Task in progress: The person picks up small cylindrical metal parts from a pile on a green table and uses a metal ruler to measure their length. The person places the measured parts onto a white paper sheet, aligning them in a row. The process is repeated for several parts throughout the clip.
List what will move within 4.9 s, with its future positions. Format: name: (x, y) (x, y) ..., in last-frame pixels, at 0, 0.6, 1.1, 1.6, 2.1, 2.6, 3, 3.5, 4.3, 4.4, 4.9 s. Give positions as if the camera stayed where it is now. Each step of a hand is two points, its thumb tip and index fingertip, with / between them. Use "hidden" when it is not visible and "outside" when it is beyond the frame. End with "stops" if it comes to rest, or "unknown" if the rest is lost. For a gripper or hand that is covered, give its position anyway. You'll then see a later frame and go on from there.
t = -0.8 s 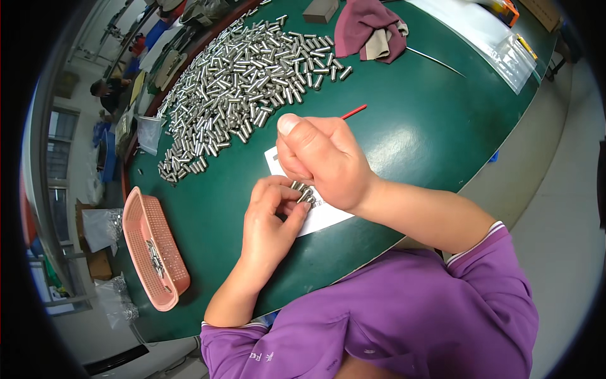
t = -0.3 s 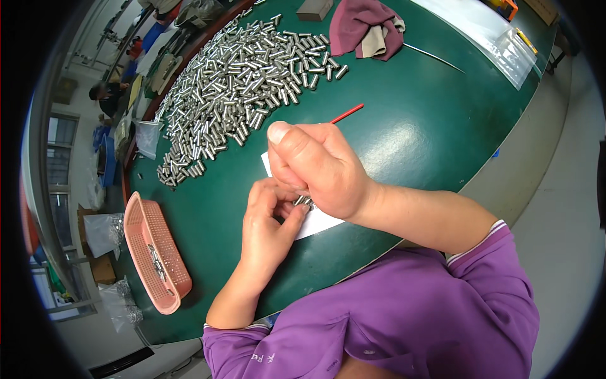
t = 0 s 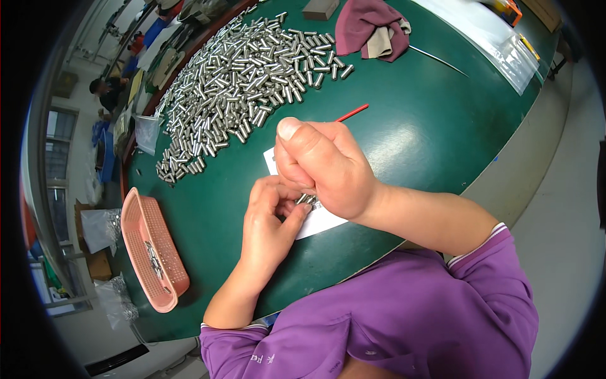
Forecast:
small metal cylinder: hidden hidden hidden (292, 215) (289, 212) (280, 218) (280, 218) (282, 218) (286, 199) (285, 194) (274, 186)
bunch of small metal cylinders: (307, 199) (302, 190) (316, 193) (318, 197) (321, 202) (320, 205) (310, 210) (315, 207) stops
flat metal tool with pink-wrapped handle: hidden hidden (372, 104) (351, 124) stops
thin metal file with red handle: (343, 117) (343, 117) (343, 117) (343, 117) (343, 117) (343, 117) (343, 117) (343, 117) (343, 117) (343, 117) (289, 151)
left hand: (305, 206)/(296, 196) (305, 207)/(288, 174) (311, 213)/(284, 158) (319, 219)/(279, 163) (317, 222)/(289, 162) (307, 228)/(278, 164) (288, 221)/(272, 168) (296, 225)/(279, 165) (301, 207)/(291, 188) (300, 204)/(289, 184) (295, 195)/(280, 172)
right hand: (286, 113)/(308, 176) (291, 100)/(315, 156) (325, 161)/(329, 151) (341, 196)/(329, 183) (343, 207)/(327, 187) (341, 214)/(316, 193) (340, 206)/(314, 195) (343, 204)/(326, 189) (326, 165)/(313, 147) (324, 152)/(315, 137) (320, 130)/(321, 125)

